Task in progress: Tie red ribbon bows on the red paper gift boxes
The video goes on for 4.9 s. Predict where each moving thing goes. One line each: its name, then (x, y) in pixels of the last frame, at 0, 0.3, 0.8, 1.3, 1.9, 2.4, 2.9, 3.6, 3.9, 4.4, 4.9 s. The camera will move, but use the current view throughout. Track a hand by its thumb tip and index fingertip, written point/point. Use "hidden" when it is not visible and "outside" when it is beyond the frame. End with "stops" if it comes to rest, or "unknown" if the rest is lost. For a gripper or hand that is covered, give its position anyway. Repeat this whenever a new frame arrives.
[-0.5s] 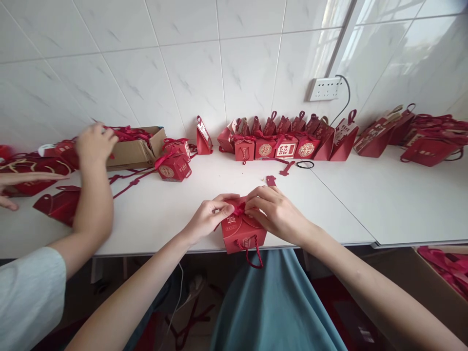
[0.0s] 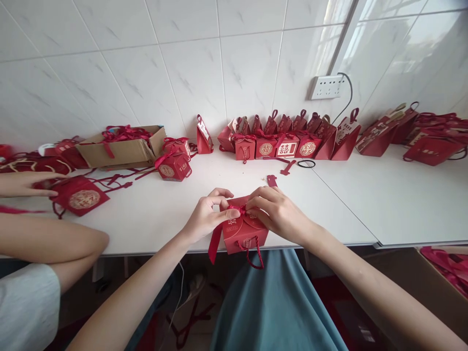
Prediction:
left hand: (240, 210)/(225, 218) (230, 208)/(220, 218) (231, 216)/(225, 226) (229, 211)/(226, 225) (225, 212)/(223, 227) (224, 213)/(216, 229) (219, 213)/(215, 222) (239, 220)/(244, 221) (226, 212)/(228, 206) (223, 215)/(213, 229) (227, 221)/(222, 222)
right hand: (252, 207)/(248, 211) (258, 202)/(253, 209) (268, 205)/(255, 213) (244, 210)/(259, 223) (254, 216)/(271, 225) (257, 211)/(266, 224) (267, 203)/(271, 223) (245, 189)/(244, 193) (250, 186)/(249, 188) (255, 211)/(270, 229) (233, 195)/(239, 197)

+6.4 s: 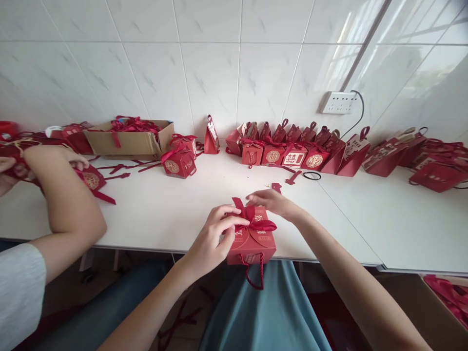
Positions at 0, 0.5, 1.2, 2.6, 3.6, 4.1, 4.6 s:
red paper gift box with ribbon bow and cord handle: (251, 236) (251, 233) (242, 228) (253, 230) (256, 243) (251, 246) (245, 246)
left hand: (231, 225)/(248, 223) (230, 221)/(217, 238) (196, 200)/(207, 202) (234, 211)/(228, 222) (269, 279)/(283, 283) (269, 288)/(280, 291) (257, 285)/(268, 286)
right hand: (248, 198)/(247, 200) (267, 215)/(283, 237) (275, 223)/(280, 209) (262, 254)/(266, 197) (258, 263)/(297, 215) (253, 267)/(293, 216) (248, 266)/(283, 214)

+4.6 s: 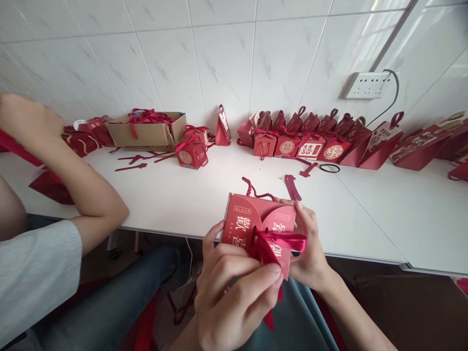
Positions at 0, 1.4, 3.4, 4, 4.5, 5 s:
red paper gift box with ribbon bow and cord handle: (259, 233) (184, 249) (312, 278) (278, 254) (270, 230) (271, 219)
left hand: (272, 269)/(283, 270) (173, 287)/(169, 295) (207, 225)/(210, 220) (200, 225)/(206, 219) (194, 227)/(202, 226) (193, 229)/(202, 229)
right hand: (260, 253)/(300, 203) (207, 261)/(222, 207) (310, 305)/(355, 247) (281, 273)/(309, 230) (271, 250)/(294, 210) (274, 236)/(292, 198)

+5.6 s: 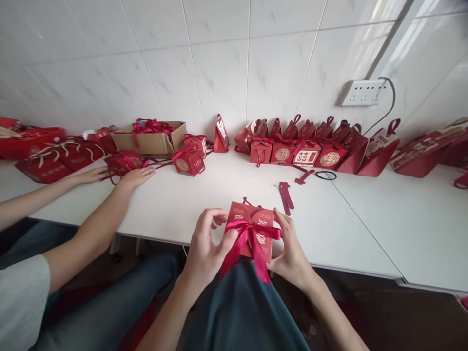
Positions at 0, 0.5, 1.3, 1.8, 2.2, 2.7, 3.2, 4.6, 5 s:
red paper gift box with ribbon bow and cord handle: (249, 232) (246, 256) (265, 263) (265, 257) (272, 265) (277, 273) (279, 278) (288, 282) (298, 283)
left hand: (231, 224)/(228, 217) (263, 295)/(267, 295) (290, 313)/(300, 328) (289, 334)/(290, 316) (250, 257)/(240, 213) (241, 266)/(251, 227) (250, 271)/(255, 232) (249, 280)/(257, 243) (281, 322)/(268, 247)
right hand: (253, 254)/(276, 207) (251, 281)/(282, 225) (270, 286)/(315, 237) (270, 278)/(315, 232) (278, 280)/(327, 254) (296, 281)/(328, 271) (299, 286)/(340, 281) (299, 286)/(357, 302) (310, 281)/(385, 314)

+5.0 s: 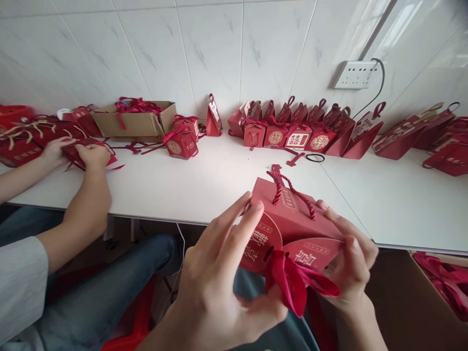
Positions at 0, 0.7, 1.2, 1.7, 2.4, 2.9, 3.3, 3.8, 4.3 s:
red paper gift box with ribbon bow and cord handle: (287, 237) (284, 237) (285, 233) (291, 235) (297, 231) (297, 233) (287, 235) (283, 232) (283, 236)
left hand: (271, 268)/(262, 205) (269, 258)/(264, 261) (277, 272)/(287, 279) (261, 229)/(267, 212) (260, 229)/(267, 228) (261, 232)/(268, 227) (264, 243)/(282, 243) (278, 242)/(286, 215) (269, 244)/(283, 235)
right hand: (296, 241)/(355, 246) (293, 246)/(328, 227) (285, 246)/(342, 220) (289, 249)/(358, 230) (301, 239)/(366, 251) (299, 244)/(371, 252) (296, 246)/(358, 243) (293, 242)/(342, 235) (288, 245)/(340, 236)

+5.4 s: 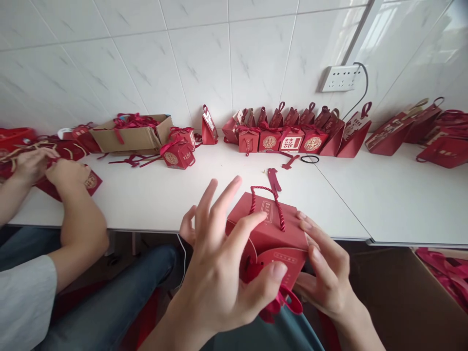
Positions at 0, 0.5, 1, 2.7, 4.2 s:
red paper gift box with ribbon bow and cord handle: (268, 244) (265, 255) (271, 252) (253, 221) (274, 247)
left hand: (272, 255)/(267, 219) (220, 252)/(227, 262) (230, 240)/(234, 224) (238, 223)/(234, 216) (259, 248)/(260, 244)
right hand: (282, 256)/(317, 253) (287, 261)/(313, 263) (281, 263)/(330, 261) (261, 237)/(273, 199) (277, 266)/(327, 228)

